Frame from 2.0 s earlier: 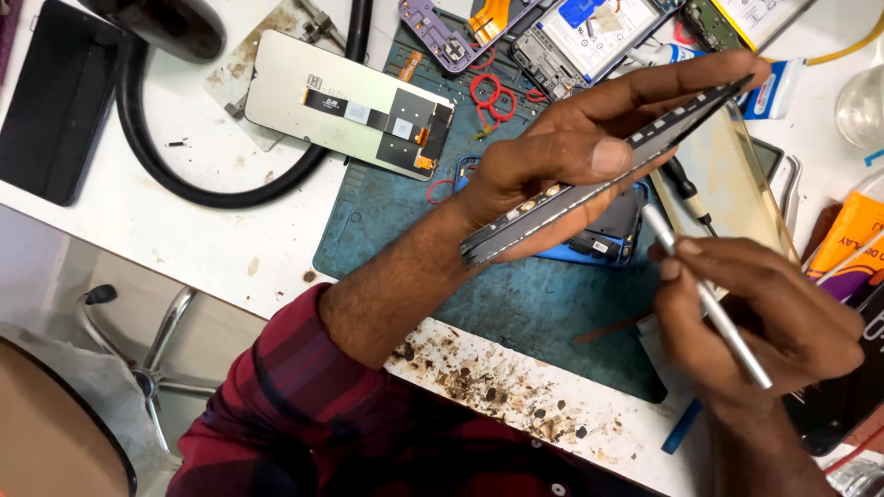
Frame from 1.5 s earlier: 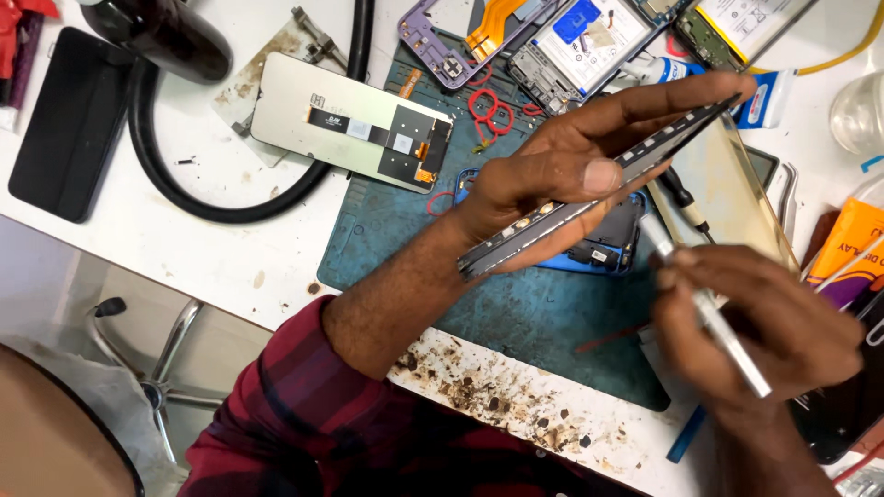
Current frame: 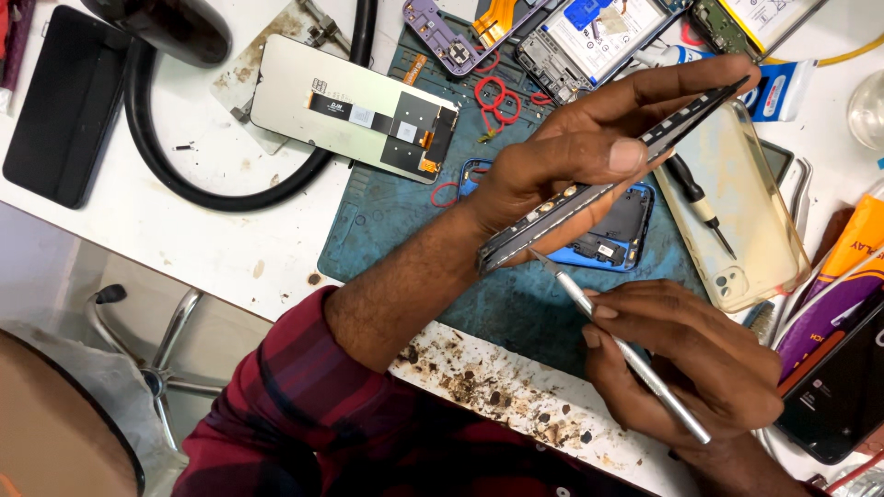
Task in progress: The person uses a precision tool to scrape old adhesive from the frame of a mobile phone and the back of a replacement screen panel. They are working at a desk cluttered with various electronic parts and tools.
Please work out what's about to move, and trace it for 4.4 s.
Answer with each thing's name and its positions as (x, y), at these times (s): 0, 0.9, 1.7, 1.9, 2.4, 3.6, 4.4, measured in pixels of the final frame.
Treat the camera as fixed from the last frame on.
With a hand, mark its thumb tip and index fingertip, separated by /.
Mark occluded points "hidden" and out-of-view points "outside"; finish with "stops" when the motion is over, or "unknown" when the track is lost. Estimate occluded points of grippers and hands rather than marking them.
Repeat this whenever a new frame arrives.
phone frame with gray metal plate: (615, 175) (612, 178) (611, 178) (608, 177) (605, 182) (596, 177) (595, 184)
silver precision knife: (622, 347) (578, 360) (600, 354) (638, 332) (645, 325) (683, 300) (704, 291)
left hand: (621, 167)/(689, 105) (621, 173)/(688, 104) (621, 172)/(687, 100) (610, 172)/(686, 102) (608, 170)/(693, 107) (593, 169)/(688, 105) (593, 175)/(695, 110)
right hand: (591, 321)/(607, 309) (552, 345)/(559, 330) (569, 338)/(587, 321) (604, 306)/(617, 288) (627, 303)/(637, 283) (654, 277)/(667, 259) (674, 268)/(685, 250)

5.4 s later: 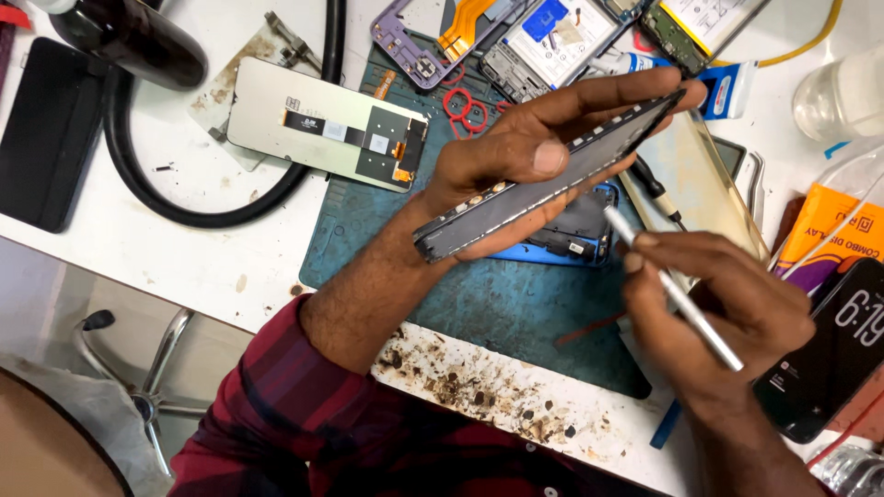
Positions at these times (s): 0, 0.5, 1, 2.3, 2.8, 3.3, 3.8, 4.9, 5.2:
phone frame with gray metal plate: (551, 179) (544, 180) (553, 185) (553, 189) (555, 188) (555, 187) (523, 152) (523, 158) (550, 181)
silver precision knife: (666, 280) (652, 286) (673, 280) (659, 287) (681, 280) (676, 281) (678, 262) (583, 332) (733, 342)
left hand: (546, 168)/(645, 100) (540, 172)/(647, 100) (546, 173)/(643, 105) (551, 182)/(651, 115) (547, 177)/(643, 113) (549, 176)/(655, 107) (506, 104)/(612, 64) (513, 105)/(607, 61) (558, 141)/(672, 118)
right hand: (637, 258)/(649, 234) (632, 267)/(640, 243) (643, 262)/(648, 242) (634, 268)/(642, 245) (651, 265)/(660, 241) (650, 263)/(661, 235) (659, 243)/(677, 221) (559, 327)/(546, 305) (843, 335)/(680, 290)

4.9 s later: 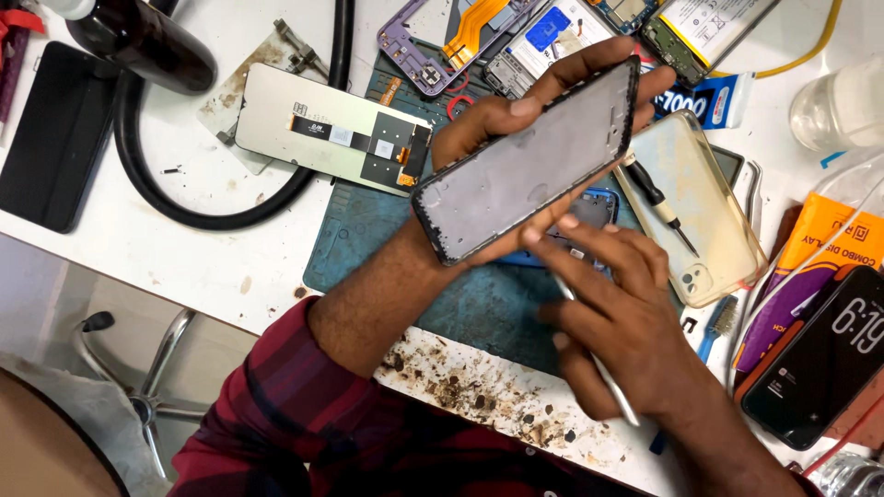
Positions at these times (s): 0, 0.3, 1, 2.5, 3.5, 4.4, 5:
phone frame with gray metal plate: (530, 163) (556, 186) (581, 229) (648, 221) (646, 226) (637, 238) (638, 242)
silver precision knife: (587, 335) (736, 348) (739, 242) (621, 333) (658, 313) (743, 279) (797, 260)
left hand: (522, 111)/(615, 69) (566, 148)/(678, 126) (598, 146)/(665, 140) (615, 162)/(673, 205) (617, 172)/(673, 176) (616, 173)/(678, 227) (620, 177)/(691, 198)
right hand: (563, 331)/(550, 309) (845, 343)/(684, 296) (683, 247)/(726, 236) (597, 312)/(616, 306) (628, 285)/(636, 281) (713, 262)/(727, 253) (775, 239)/(780, 225)

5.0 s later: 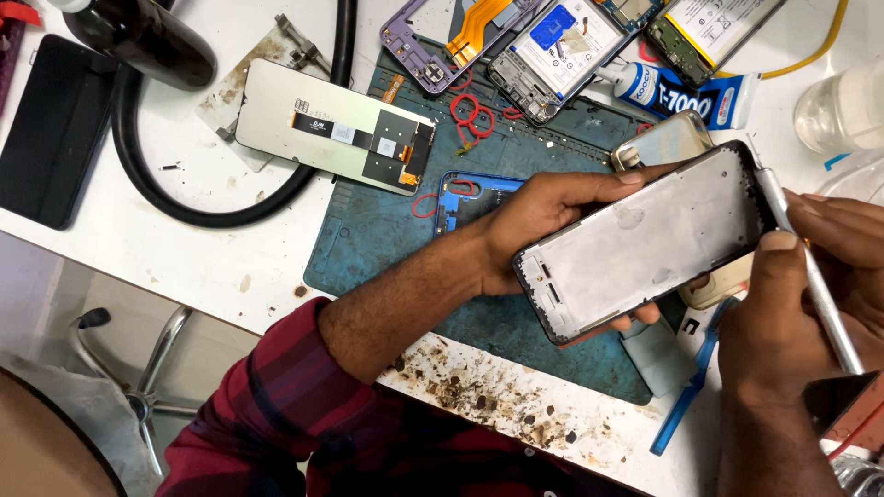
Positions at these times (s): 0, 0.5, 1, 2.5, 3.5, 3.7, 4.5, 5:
silver precision knife: (805, 260) (734, 295) (605, 353) (599, 348) (604, 356) (606, 356) (618, 366) (615, 364)
left hand: (626, 175)/(698, 197) (622, 160)/(692, 230) (627, 180)/(680, 195) (626, 191)/(684, 203) (633, 194)/(688, 206) (630, 192)/(688, 203) (632, 196)/(678, 233) (635, 196)/(684, 210)
right hand: (783, 239)/(788, 225) (708, 284)/(724, 271) (569, 327)/(584, 324) (567, 346)/(574, 324) (569, 343)/(578, 332) (571, 348)/(579, 335) (578, 343)/(597, 336) (576, 349)/(587, 340)

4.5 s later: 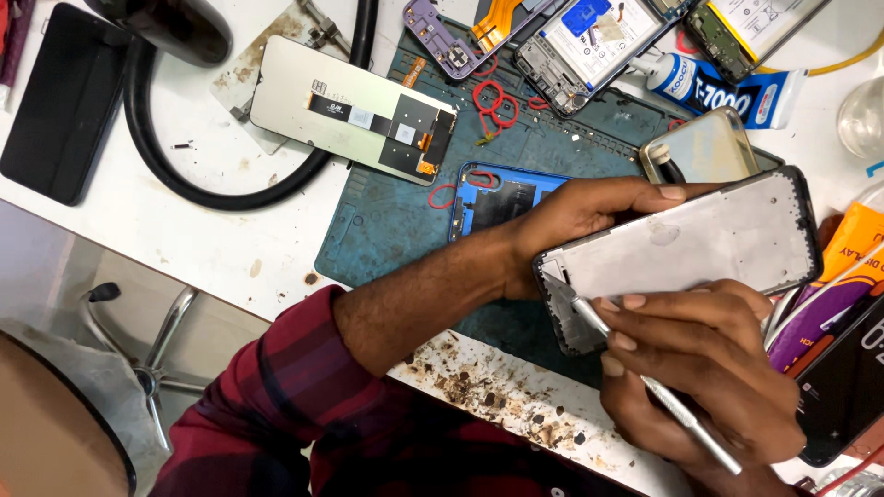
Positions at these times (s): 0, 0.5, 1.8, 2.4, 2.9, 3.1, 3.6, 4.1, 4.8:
left hand: (662, 193)/(708, 234) (666, 194)/(714, 210) (661, 197)/(713, 216) (663, 186)/(719, 199) (660, 190)/(705, 216) (665, 190)/(716, 208) (665, 199)/(705, 234) (661, 197)/(707, 215) (659, 190)/(711, 219)
right hand: (598, 347)/(620, 342) (594, 353)/(608, 345) (599, 338)/(611, 330) (598, 341)/(610, 331) (593, 336)/(607, 325) (592, 339)/(606, 327) (601, 338)/(617, 333) (619, 323)/(633, 319) (627, 332)/(640, 329)

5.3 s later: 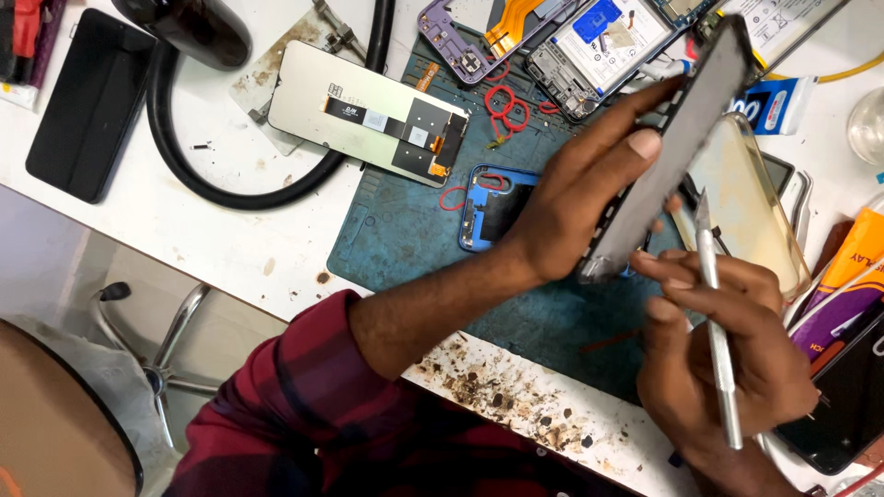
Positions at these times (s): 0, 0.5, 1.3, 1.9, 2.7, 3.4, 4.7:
phone frame with gray metal plate: (670, 152) (683, 117) (629, 110) (675, 138) (668, 120) (634, 92) (675, 108)
silver precision knife: (717, 318) (710, 309) (708, 310) (677, 379) (762, 301) (659, 346) (654, 341)
left hand: (642, 145)/(671, 93) (666, 200)/(633, 99) (608, 113)/(614, 52) (603, 86)/(715, 111) (602, 87)/(695, 122) (514, 60)/(693, 41) (526, 155)/(712, 113)
right hand: (651, 291)/(678, 284) (628, 294)/(661, 273) (656, 307)/(688, 311) (571, 408)/(642, 378) (632, 339)/(764, 310) (636, 324)/(651, 313) (623, 308)/(636, 287)

